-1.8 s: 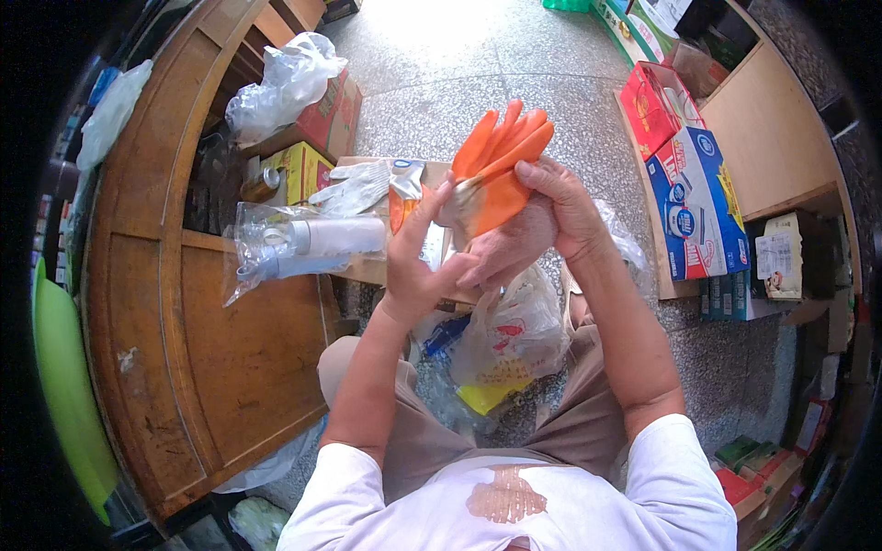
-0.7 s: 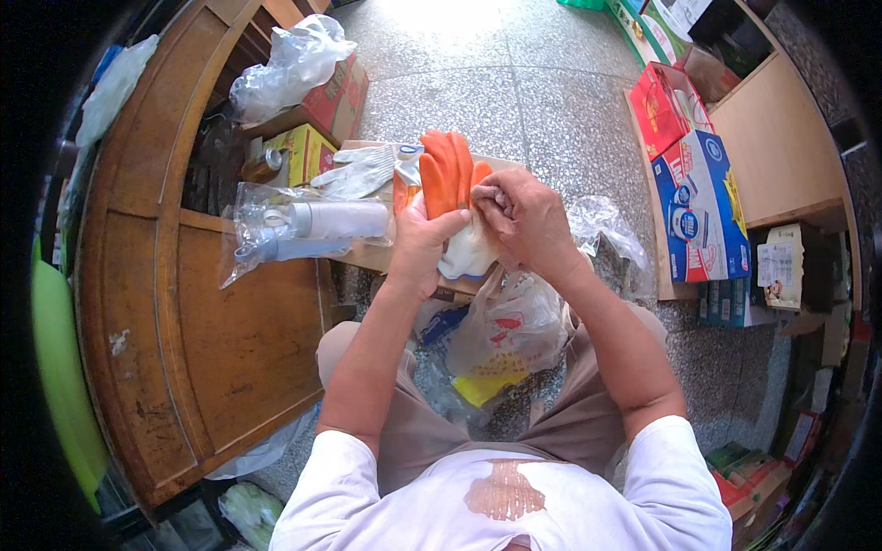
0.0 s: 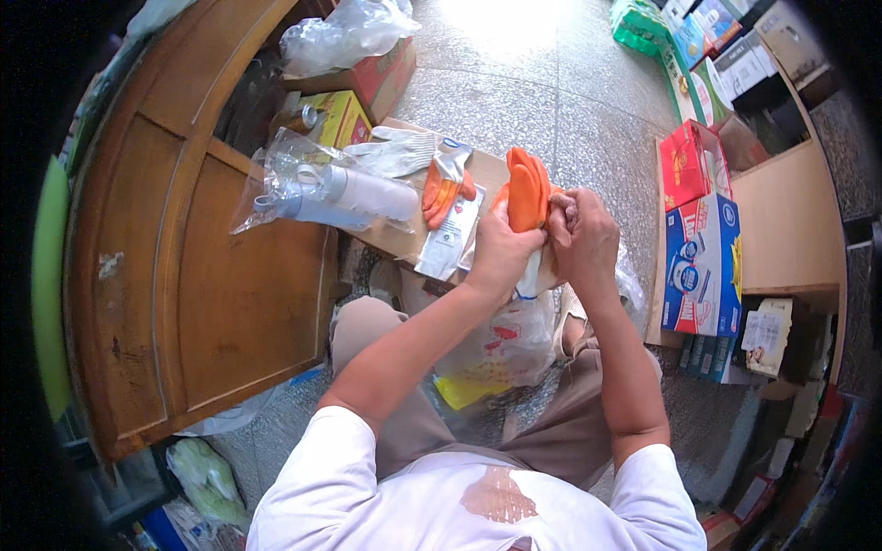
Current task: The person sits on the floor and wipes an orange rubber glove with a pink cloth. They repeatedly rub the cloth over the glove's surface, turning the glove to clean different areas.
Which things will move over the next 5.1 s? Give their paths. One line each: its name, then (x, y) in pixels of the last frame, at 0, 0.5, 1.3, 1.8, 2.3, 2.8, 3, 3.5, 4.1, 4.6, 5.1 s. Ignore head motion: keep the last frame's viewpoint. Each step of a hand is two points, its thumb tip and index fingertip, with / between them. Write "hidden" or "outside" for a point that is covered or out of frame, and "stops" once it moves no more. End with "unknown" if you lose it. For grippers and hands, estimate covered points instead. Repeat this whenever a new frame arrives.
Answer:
orange rubber glove with white cuff: (529, 209) (529, 206) (519, 202) (511, 217) (492, 219) (500, 222) (485, 211) (495, 224) (498, 225) stops
pink cloth: (565, 223) (557, 256) (579, 286) (546, 251) (538, 249) (543, 233) (513, 236) (524, 224) (535, 216) (563, 232) (568, 244)
left hand: (547, 229)/(543, 201) (544, 226)/(538, 193) (523, 207)/(515, 172) (521, 245)/(518, 207) (493, 226)/(496, 201) (505, 235)/(506, 207) (494, 231)/(499, 198) (489, 243)/(503, 200) (496, 232)/(503, 195) (499, 227)/(500, 198) (506, 227)/(508, 203)
right hand: (553, 210)/(565, 202) (553, 222)/(562, 213) (597, 224)/(595, 216) (545, 212)/(551, 201) (537, 199)/(540, 188) (536, 197)/(543, 187) (507, 223)/(512, 211) (525, 212)/(531, 200) (526, 213)/(533, 202) (550, 202)/(551, 196) (583, 180)/(583, 174)

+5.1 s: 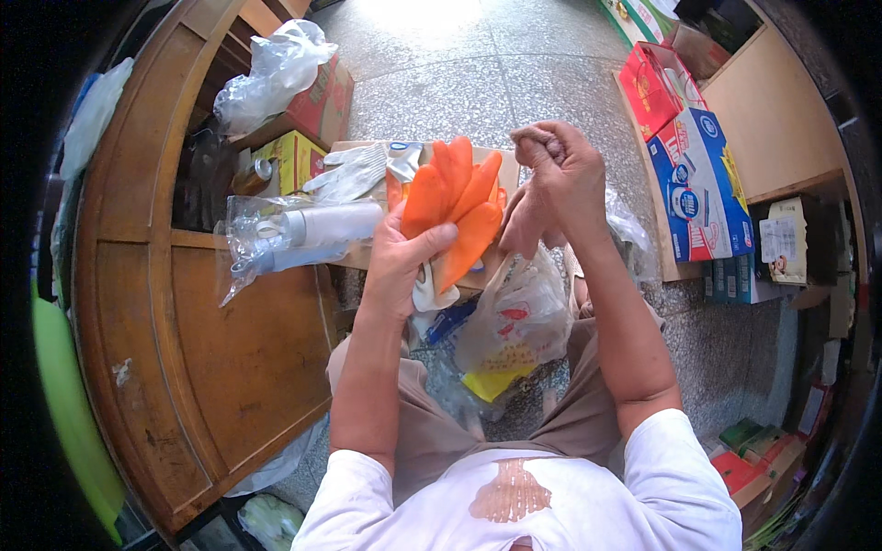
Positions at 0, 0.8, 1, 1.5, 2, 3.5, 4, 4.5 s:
orange rubber glove with white cuff: (448, 220) (430, 223) (435, 226) (440, 228) (436, 233) (460, 249) stops
pink cloth: (528, 214) (482, 229) (489, 235) (494, 253) hidden (499, 233) (498, 234) (510, 235)
left hand: (449, 221)/(450, 194) (410, 201)/(428, 186) (416, 203)/(434, 189) (428, 205)/(444, 196) (421, 203)/(441, 197) (459, 228)/(464, 201) stops
right hand: (520, 142)/(520, 135) (462, 210)/(469, 200) (466, 208)/(469, 198) (465, 225)/(463, 214) (465, 237)/(457, 226) (476, 185)/(487, 181) (475, 184)/(488, 179) (495, 168)/(507, 168)

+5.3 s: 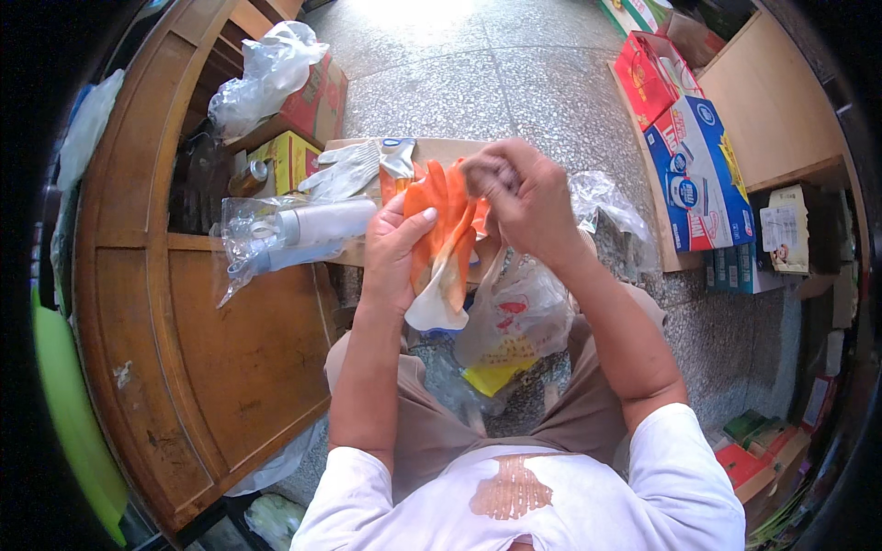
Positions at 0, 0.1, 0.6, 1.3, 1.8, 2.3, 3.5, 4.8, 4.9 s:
orange rubber glove with white cuff: (441, 241) (443, 250) (449, 254) (454, 246) (471, 226) (473, 235) (445, 249) (437, 249) (449, 243)
pink cloth: (493, 186) (462, 205) (467, 200) (513, 215) (513, 229) (519, 229) (492, 257) (503, 244) (504, 243)
left hand: (435, 213)/(442, 184) (444, 215)/(448, 185) (449, 223)/(449, 181) (447, 221)/(455, 184) (469, 232)/(463, 202) (447, 233)/(445, 227) (434, 231)/(418, 221) (428, 225)/(410, 216) (428, 226)/(409, 214)
right hand: (470, 180)/(477, 168) (455, 197)/(463, 187) (456, 198)/(471, 192) (495, 144)/(500, 149) (493, 160)/(498, 161) (491, 161)/(497, 158) (465, 213)/(456, 203) (463, 209)/(458, 200) (486, 170)/(482, 157)

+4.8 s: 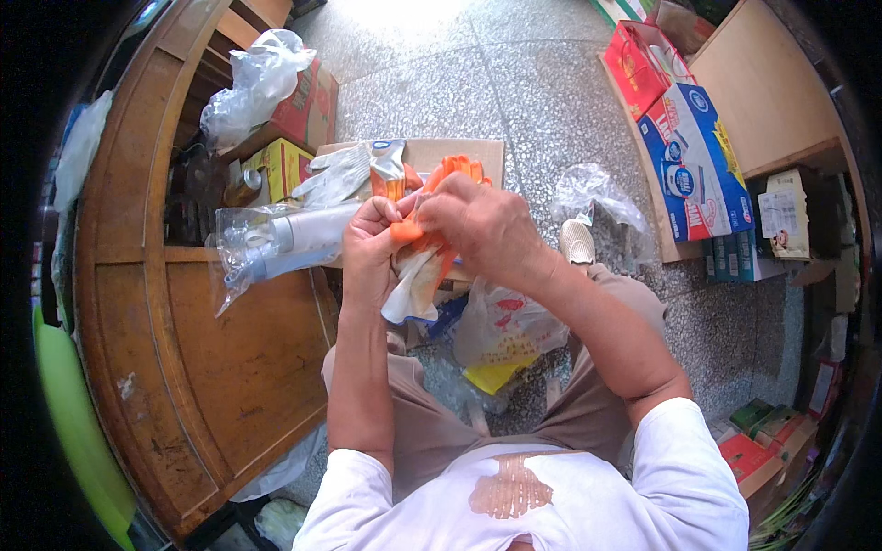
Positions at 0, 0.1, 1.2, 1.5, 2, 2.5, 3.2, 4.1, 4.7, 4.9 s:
orange rubber glove with white cuff: (425, 251) (435, 244) (428, 221) (426, 237) (406, 215) (412, 223) (417, 219) (431, 230) (430, 220) (436, 228)
pink cloth: (491, 242) (492, 241) (477, 200) (450, 194) (420, 222) (450, 185) (466, 230) (455, 220) (490, 211) (492, 229)
left hand: (414, 227)/(395, 218) (414, 228)/(394, 217) (405, 202)/(400, 190) (413, 203)/(407, 195) (388, 201)/(384, 200) (387, 199)/(389, 194) (386, 193)/(385, 191) (420, 222)/(408, 172) (404, 226)/(398, 174) (407, 227)/(410, 174)
right hand: (448, 209)/(442, 200) (470, 168)/(465, 155) (460, 170)/(456, 156) (434, 199)/(440, 189) (415, 223)/(422, 213) (430, 192)/(442, 186) (438, 195)/(439, 178) (438, 197)/(437, 179) (472, 158)/(474, 150) (465, 172)/(469, 163)

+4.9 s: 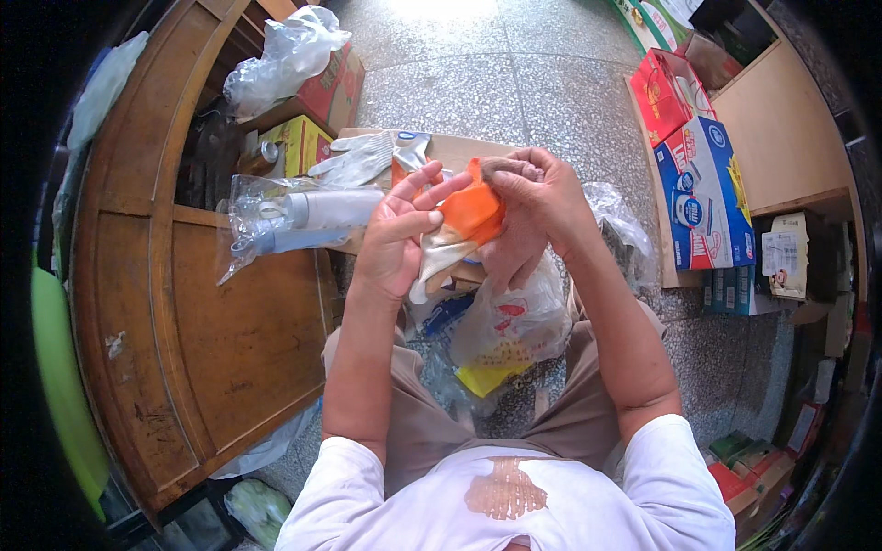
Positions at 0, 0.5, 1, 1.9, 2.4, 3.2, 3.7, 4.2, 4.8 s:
orange rubber glove with white cuff: (462, 223) (476, 165) (426, 170) (407, 194) (412, 197) (413, 198) (426, 193) (429, 215) (452, 220)
pink cloth: (515, 231) (534, 202) (510, 224) (446, 178) (512, 180) (519, 209) (543, 192) (520, 182) (477, 171)
left hand: (436, 217)/(443, 166) (445, 213)/(456, 215) (459, 183)/(446, 162) (406, 179)/(437, 159) (399, 177)/(422, 159) (398, 177)/(424, 165) (433, 203)/(433, 166) (418, 186)/(444, 172) (451, 193)/(458, 170)
right hand: (499, 173)/(501, 164) (553, 135)/(544, 122) (533, 149)/(513, 139) (460, 205)/(452, 183) (505, 165)/(506, 151) (521, 151)/(519, 155) (555, 147)/(538, 146) (525, 169)/(513, 157) (472, 173)/(488, 172)

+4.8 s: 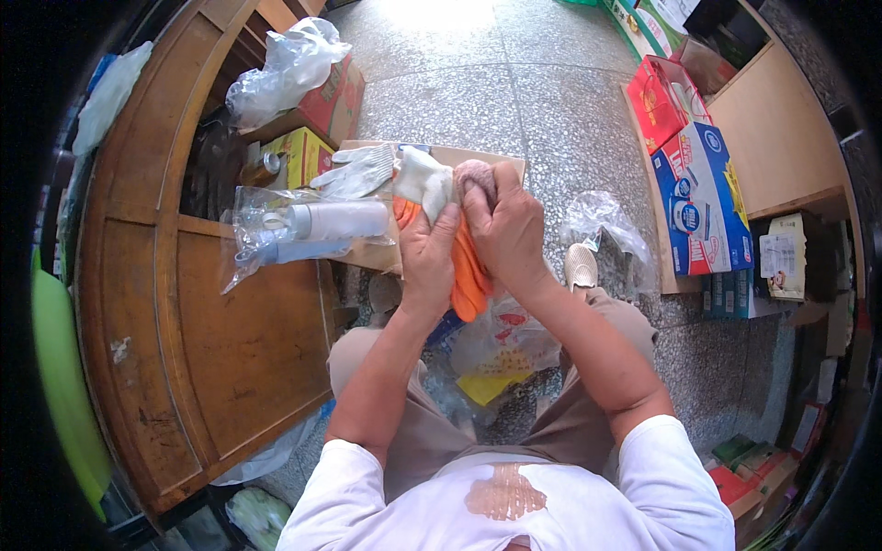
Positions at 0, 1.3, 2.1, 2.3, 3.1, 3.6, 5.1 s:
orange rubber glove with white cuff: (452, 231) (439, 227) (394, 216) (395, 210) (416, 213) (423, 209) (385, 209)
pink cloth: (475, 183) (527, 204) (465, 291) (487, 306) (503, 204) (474, 202) (540, 227)
left hand: (451, 205)/(458, 183) (405, 191)/(434, 175) (383, 189)/(398, 175) (362, 180)/(387, 166) (395, 201)/(407, 173) (437, 208)/(422, 172) (363, 181)/(360, 168)
right hand: (471, 186)/(486, 184) (542, 145)/(530, 148) (438, 285)/(446, 276) (465, 248)/(470, 247) (546, 179)/(501, 171) (454, 223)/(460, 191) (539, 178)/(507, 174)

